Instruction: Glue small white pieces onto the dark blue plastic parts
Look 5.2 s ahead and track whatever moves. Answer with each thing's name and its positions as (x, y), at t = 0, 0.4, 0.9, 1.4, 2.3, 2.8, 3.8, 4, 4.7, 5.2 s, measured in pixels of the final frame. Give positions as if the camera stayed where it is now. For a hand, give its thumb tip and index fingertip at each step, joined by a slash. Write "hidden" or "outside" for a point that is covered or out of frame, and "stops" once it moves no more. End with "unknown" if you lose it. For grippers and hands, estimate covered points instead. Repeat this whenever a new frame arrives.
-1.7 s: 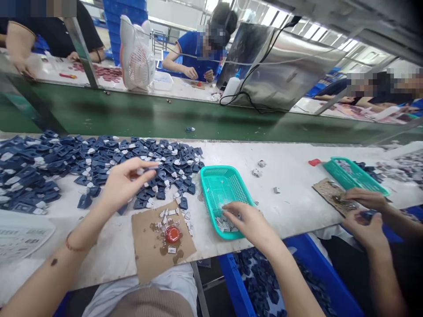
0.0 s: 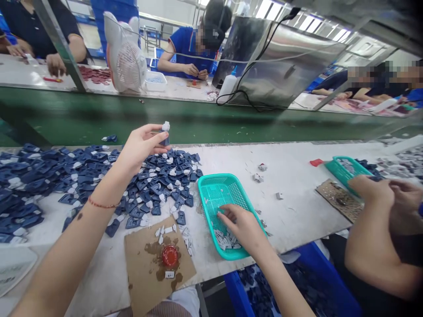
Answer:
dark blue plastic part with white tip: (165, 134) (118, 227) (121, 274) (131, 280) (154, 270) (153, 280) (162, 273) (161, 252) (143, 137) (147, 125)
small white piece: (219, 213) (216, 213) (194, 231) (162, 258) (151, 278) (146, 293) (148, 294) (154, 270) hidden hidden
left hand: (168, 134)/(167, 129) (125, 227)/(126, 215) (117, 279)/(122, 268) (126, 288)/(128, 278) (150, 283)/(146, 276) (147, 298)/(143, 290) (160, 293)/(159, 283) (154, 273)/(158, 264) (140, 138)/(140, 136) (157, 127)/(153, 125)
right hand: (220, 211)/(218, 209) (219, 214)/(214, 210) (217, 215)/(217, 214) (167, 258)/(163, 259) (150, 284)/(153, 277) (148, 295)/(147, 293) (146, 280)/(139, 267) (198, 239)/(191, 240) (221, 209)/(220, 214) (226, 211)/(223, 213)

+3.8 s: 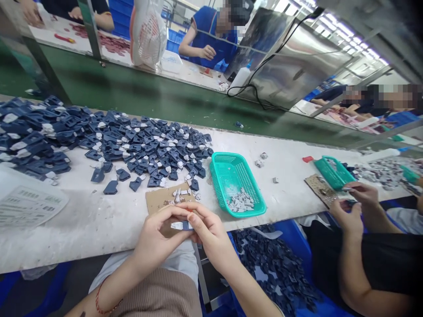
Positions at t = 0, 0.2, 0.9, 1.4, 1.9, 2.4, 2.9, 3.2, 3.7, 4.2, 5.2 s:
dark blue plastic part with white tip: (182, 225) (178, 211) (158, 114) (160, 104) (123, 108) stops
dark blue plastic part with white tip: (239, 124) (239, 124) (239, 124) (239, 124) (237, 112) (242, 98) (195, 161) (167, 206) (168, 208) (185, 210) (187, 225)
small white piece: (186, 225) (189, 210) hidden hidden hidden hidden hidden hidden hidden hidden hidden
small white piece: hidden hidden hidden (232, 183) (231, 184) (231, 182) (220, 193) (193, 209) (191, 205) (194, 206) (196, 226)
left hand: (194, 227)/(193, 219) (189, 212)/(193, 206) (166, 109)/(165, 108) (177, 104)/(173, 101) (227, 121)/(228, 115) (224, 109)/(223, 107) (189, 170)/(177, 166) (170, 210)/(162, 207) (174, 214)/(167, 209) (191, 214)/(183, 210) (193, 229)/(188, 223)
right hand: (187, 212)/(175, 208) (225, 192)/(212, 197) (235, 180)/(232, 186) (237, 184)/(233, 186) (233, 185)/(230, 186) (234, 183)/(229, 182) (225, 192)/(222, 193) (198, 210)/(193, 212) (194, 204)/(191, 208) (194, 208)/(192, 206) (200, 209)/(183, 209)

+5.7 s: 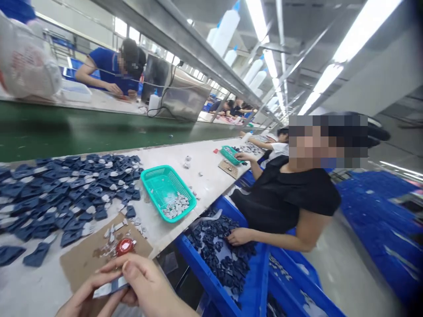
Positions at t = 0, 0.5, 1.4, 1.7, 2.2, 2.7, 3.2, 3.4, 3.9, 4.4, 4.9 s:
dark blue plastic part with white tip: (111, 287) (121, 284) (71, 143) (63, 145) outside stops
dark blue plastic part with white tip: (160, 135) (160, 135) (160, 135) (160, 135) (160, 135) (157, 127) (163, 116) (146, 135) (79, 263) (87, 283) (83, 281)
small white piece: hidden hidden hidden hidden hidden hidden (164, 195) (164, 196) (161, 196) (117, 243) (114, 239)
right hand: (118, 267)/(101, 269) (122, 266)/(107, 264) (172, 202)/(167, 206) (169, 200)/(168, 205) (167, 190)/(162, 194) (171, 195)/(170, 198) (167, 194)/(165, 197) (166, 195)/(165, 199) (162, 195)/(163, 198) (121, 241)/(120, 247) (115, 241)/(118, 240)

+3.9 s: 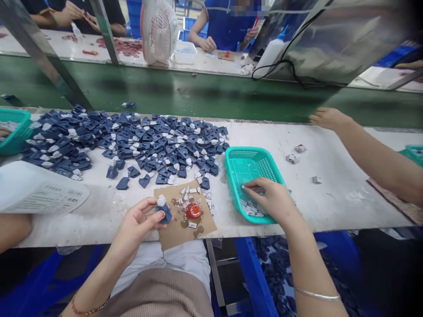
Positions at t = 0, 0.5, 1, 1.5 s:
dark blue plastic part with white tip: (164, 210) (162, 224) (159, 222) (170, 223)
small white piece: (243, 187) (190, 209) (190, 206) (175, 222)
left hand: (165, 208)/(162, 204) (164, 226)/(163, 220) (163, 224)/(161, 219) (172, 228)/(168, 220)
right hand: (245, 186)/(245, 189) (194, 210)/(192, 214) (190, 208)/(193, 209) (175, 225)/(179, 224)

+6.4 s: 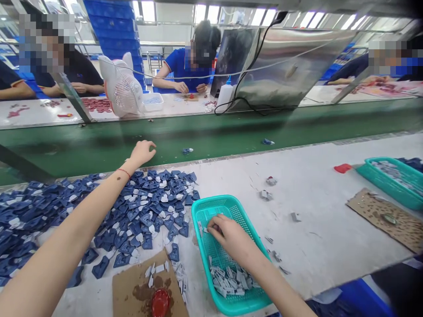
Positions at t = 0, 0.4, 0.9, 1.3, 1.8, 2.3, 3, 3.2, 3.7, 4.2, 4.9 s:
dark blue plastic part with white tip: (125, 157) (115, 158) stops
dark blue plastic part with white tip: (188, 151) (184, 151) (81, 246) outside outside outside outside outside outside outside outside
small white piece: (206, 230) (206, 229) (204, 235) (159, 301) (145, 308) (138, 315) outside outside outside outside outside
left hand: (157, 151)/(155, 147) (188, 152)/(187, 148) (144, 196)/(140, 185) (104, 316)/(109, 299) outside outside outside outside outside outside outside
right hand: (211, 225)/(210, 232) (210, 229)/(208, 232) (206, 238)/(204, 240) (164, 310)/(159, 305) (149, 311)/(146, 313) outside outside outside outside outside outside

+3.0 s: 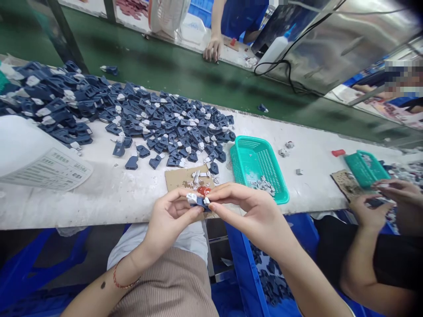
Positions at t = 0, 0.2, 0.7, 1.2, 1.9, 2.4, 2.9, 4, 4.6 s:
dark blue plastic part with white tip: (198, 202) (196, 203) (196, 208) (199, 211) (198, 207) (200, 212) (199, 217) (207, 221) (191, 190)
small white piece: (207, 201) (205, 203) (204, 209) (207, 213) (200, 207) (207, 212) (204, 216) (218, 220) hidden
left hand: (204, 208)/(200, 198) (203, 209)/(199, 200) (205, 213)/(200, 205) (207, 217)/(203, 212) (204, 212)/(197, 209) (205, 217)/(207, 199) (207, 219)/(212, 216) (213, 223)/(222, 221) (198, 188)/(210, 184)
right hand: (210, 204)/(206, 202) (209, 205)/(205, 204) (209, 211)/(204, 210) (205, 195)/(185, 194) (201, 194)/(183, 193) (211, 190)/(187, 192) (214, 192)/(188, 192) (223, 211)/(199, 200) (259, 181)/(247, 175)

